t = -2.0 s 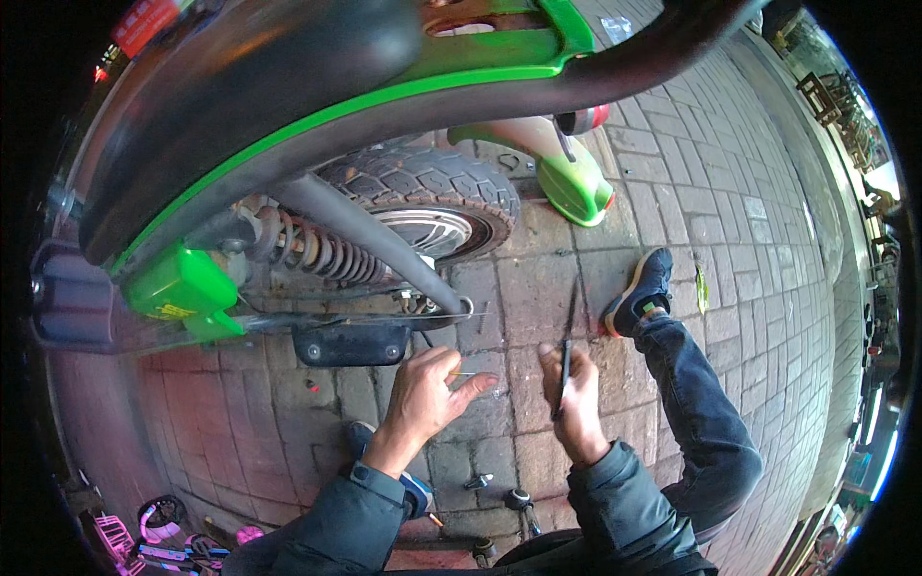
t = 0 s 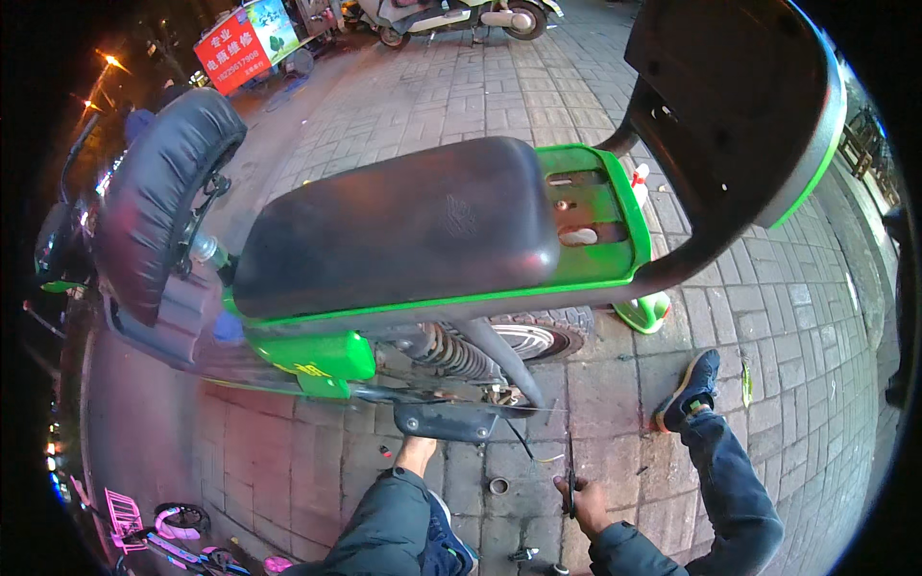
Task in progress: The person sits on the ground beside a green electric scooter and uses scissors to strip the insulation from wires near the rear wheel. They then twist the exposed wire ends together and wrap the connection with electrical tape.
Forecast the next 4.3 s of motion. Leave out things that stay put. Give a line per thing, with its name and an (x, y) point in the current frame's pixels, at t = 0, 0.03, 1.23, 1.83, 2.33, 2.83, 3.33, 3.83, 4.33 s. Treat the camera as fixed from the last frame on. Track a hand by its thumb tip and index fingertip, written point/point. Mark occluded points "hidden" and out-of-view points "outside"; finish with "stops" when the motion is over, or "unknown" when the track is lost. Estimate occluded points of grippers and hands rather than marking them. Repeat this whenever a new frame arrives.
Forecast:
black-handled scissors: (571, 478) (571, 480) (589, 498) (560, 502) (440, 433) (418, 425) (492, 482) (474, 497) (469, 481)
long black cable with colored wires: hidden hidden hidden (412, 390) (390, 395) (359, 405) (385, 444) (373, 456) (385, 446)
left hand: (429, 395)/(437, 390) (426, 395)/(435, 390) (423, 409)/(422, 400) (396, 399)/(415, 387) (380, 403)/(414, 385) (369, 425)/(378, 423) (435, 481)/(435, 471) (435, 472)/(432, 465) (445, 464)/(438, 460)
right hand: (555, 480)/(560, 491) (556, 480)/(560, 491) (571, 499)/(574, 508) (538, 500)/(550, 488) (455, 448)/(468, 436) (446, 436)/(453, 427) (474, 494)/(487, 485) (464, 517)/(484, 505) (458, 504)/(474, 496)

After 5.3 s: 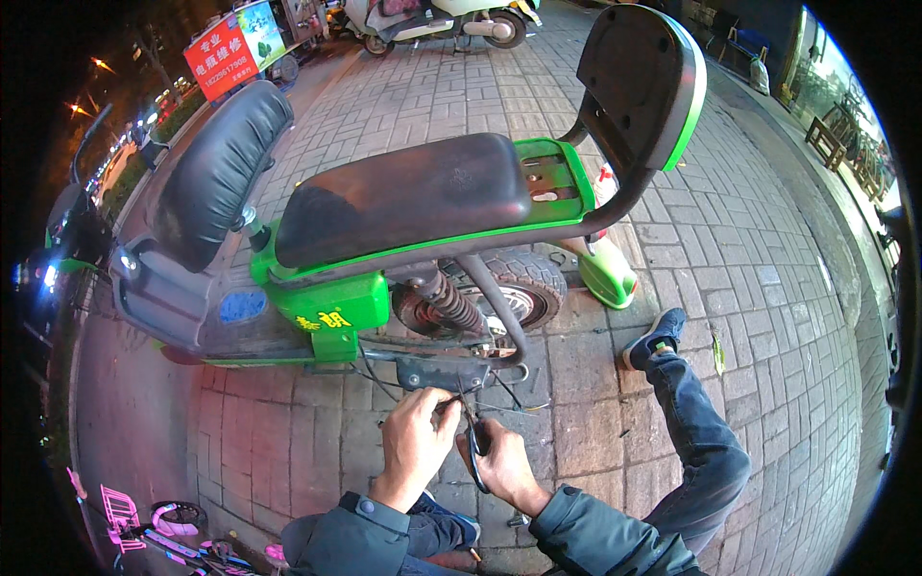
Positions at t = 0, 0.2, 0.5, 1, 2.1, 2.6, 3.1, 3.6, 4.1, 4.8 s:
black-handled scissors: (473, 431) (478, 413) (485, 404) (482, 410) (494, 439) (572, 379) (502, 441) (470, 424) stops
long black cable with colored wires: (386, 392) (386, 385) (384, 382) (385, 386) (403, 392) (400, 409) (398, 380) (390, 388) stops
left hand: (454, 403)/(449, 396) (450, 402)/(448, 395) (450, 404)/(455, 400) (452, 418)/(457, 418) (493, 434)/(465, 417) (476, 426)/(440, 438) (451, 391)/(454, 379) (449, 399)/(441, 395) stops
right hand: (460, 445)/(478, 437) (472, 432)/(489, 408) (489, 419)/(501, 396) (492, 412)/(497, 388) (488, 446)/(503, 436) (536, 394)/(541, 403) (486, 459)/(497, 451) (456, 441)/(477, 438) stops

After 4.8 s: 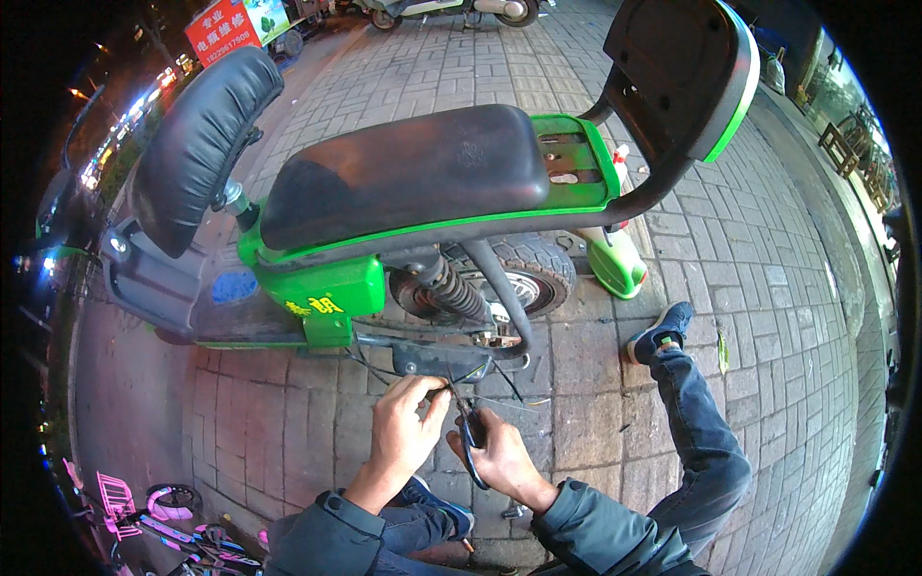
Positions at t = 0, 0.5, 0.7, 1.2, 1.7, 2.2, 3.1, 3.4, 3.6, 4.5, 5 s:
black-handled scissors: (465, 419) (470, 393) (472, 393) (470, 415) (616, 370) (486, 371) (495, 360) (511, 408) (463, 425) stops
long black cable with colored wires: (385, 382) (380, 371) (377, 371) (383, 376) (384, 381) (386, 380) (373, 369) (370, 369) (374, 369) (377, 370) (381, 375)
left hand: (445, 394)/(441, 385) (438, 386)/(438, 382) (443, 395)/(440, 390) (465, 412)/(433, 407) (438, 391)/(424, 388) (439, 393)/(438, 386) (431, 392)/(419, 387) (405, 391)/(401, 386) (414, 396)/(406, 390) (430, 407)/(419, 396) (461, 419)/(438, 407)
right hand: (448, 436)/(472, 433) (466, 408)/(480, 376) (474, 409)/(487, 378) (455, 430)/(473, 419) (572, 373)/(571, 377) (444, 390)/(466, 384) (447, 379)/(470, 371) (477, 409)/(498, 411) (442, 447)/(477, 442) stops

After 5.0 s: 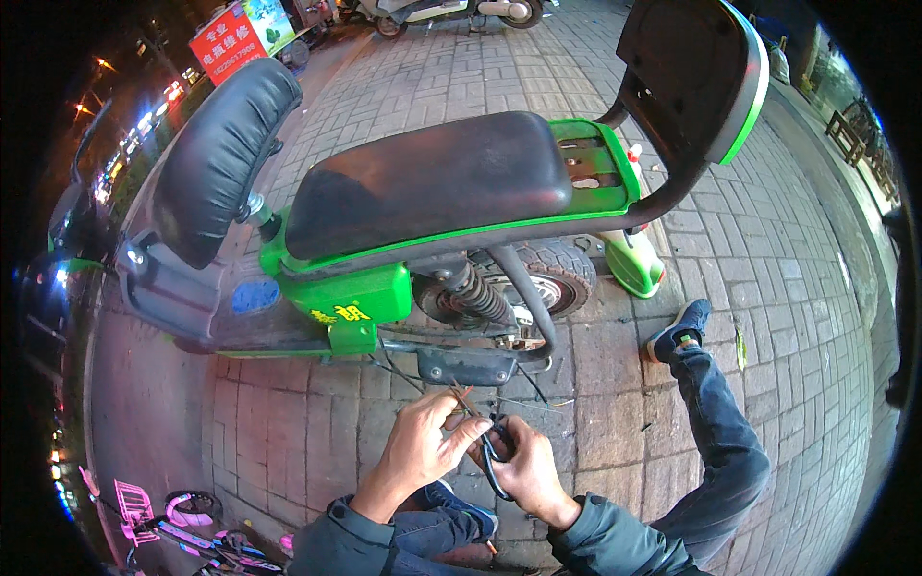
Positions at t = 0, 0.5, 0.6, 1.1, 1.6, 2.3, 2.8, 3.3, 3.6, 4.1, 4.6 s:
black-handled scissors: (486, 432) (537, 423) (589, 377) (490, 420) (487, 420) (569, 387) (547, 370) (500, 363) (521, 356) (513, 363) (504, 368)
long black cable with colored wires: (409, 380) (402, 386) (398, 382) (397, 376) (398, 380) (401, 386) (395, 370) stops
left hand: (488, 421)/(465, 410) (479, 413)/(453, 409) (470, 409)/(447, 409) (448, 391)/(440, 389) (455, 396)/(445, 394) (471, 412)/(448, 406) (449, 386)/(450, 379) (441, 386)/(442, 380) (452, 391)/(447, 379) (449, 400)/(438, 399) (454, 402)/(440, 397)
right hand: (468, 448)/(497, 443) (520, 411)/(526, 423) (564, 383)/(566, 405) (472, 442)/(512, 439) (468, 445)/(511, 438) (542, 391)/(549, 414) (505, 391)/(515, 404) (451, 396)/(474, 388) (470, 382)/(496, 368) (463, 391)/(490, 380) (451, 394)/(481, 384)

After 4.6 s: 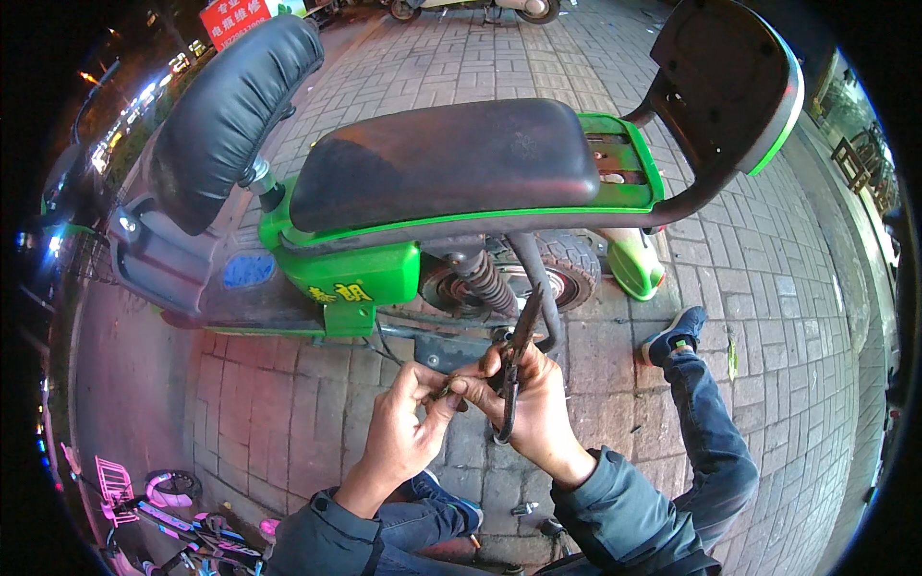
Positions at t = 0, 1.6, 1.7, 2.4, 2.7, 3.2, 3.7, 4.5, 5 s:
black-handled scissors: (514, 360) (485, 430) (485, 431) (491, 432) (496, 435) (537, 364) (499, 356) (489, 404) (482, 415)
long black cable with colored wires: (395, 360) (405, 377) (404, 377) (410, 377) (408, 377) (392, 355) (393, 354) (388, 355) (393, 363)
left hand: (456, 393)/(441, 387) (477, 419)/(465, 409) (479, 418)/(463, 410) (490, 419)/(456, 416) (489, 417)/(449, 419) (448, 388)/(437, 374) (442, 384)/(437, 376) (442, 382)/(433, 383) (445, 388)/(434, 390)
right hand: (458, 384)/(489, 375) (467, 444)/(502, 437) (468, 444)/(503, 437) (467, 446)/(501, 449) (482, 436)/(502, 439) (487, 384)/(515, 371) (460, 375)/(482, 375) (468, 426)/(512, 420) (462, 433)/(505, 434)

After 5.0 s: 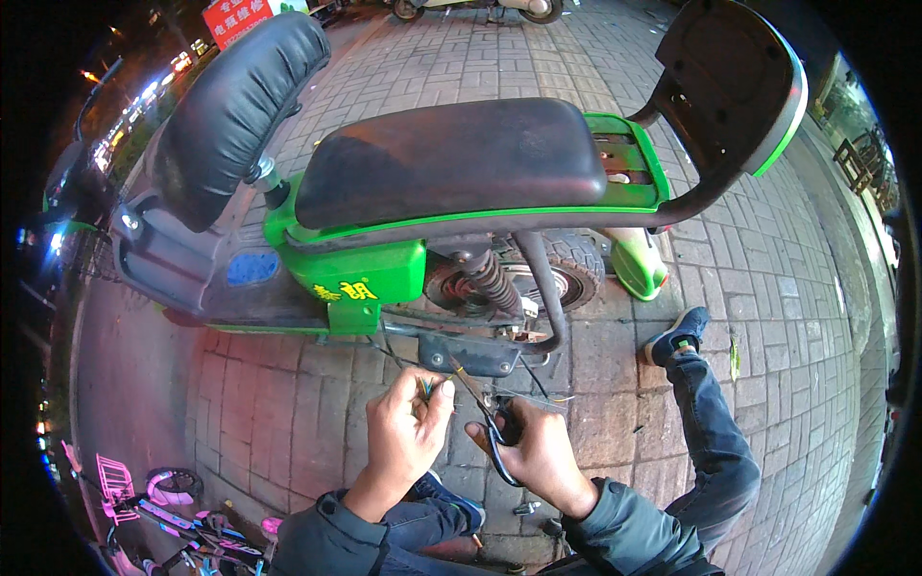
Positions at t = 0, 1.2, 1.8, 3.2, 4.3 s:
black-handled scissors: (487, 413) (496, 406) (489, 424) (587, 372) (529, 354)
long black cable with colored wires: (398, 361) (412, 368) (416, 364) (415, 365) (398, 358)
left hand: (450, 386)/(439, 388) (472, 421)/(467, 414) (486, 418)/(466, 416) (480, 407)/(462, 407) (447, 387)/(445, 379)
right hand: (467, 431)/(509, 433) (504, 420)/(517, 392) (463, 442)/(497, 436) (558, 384)/(564, 400) (480, 373)/(497, 372)

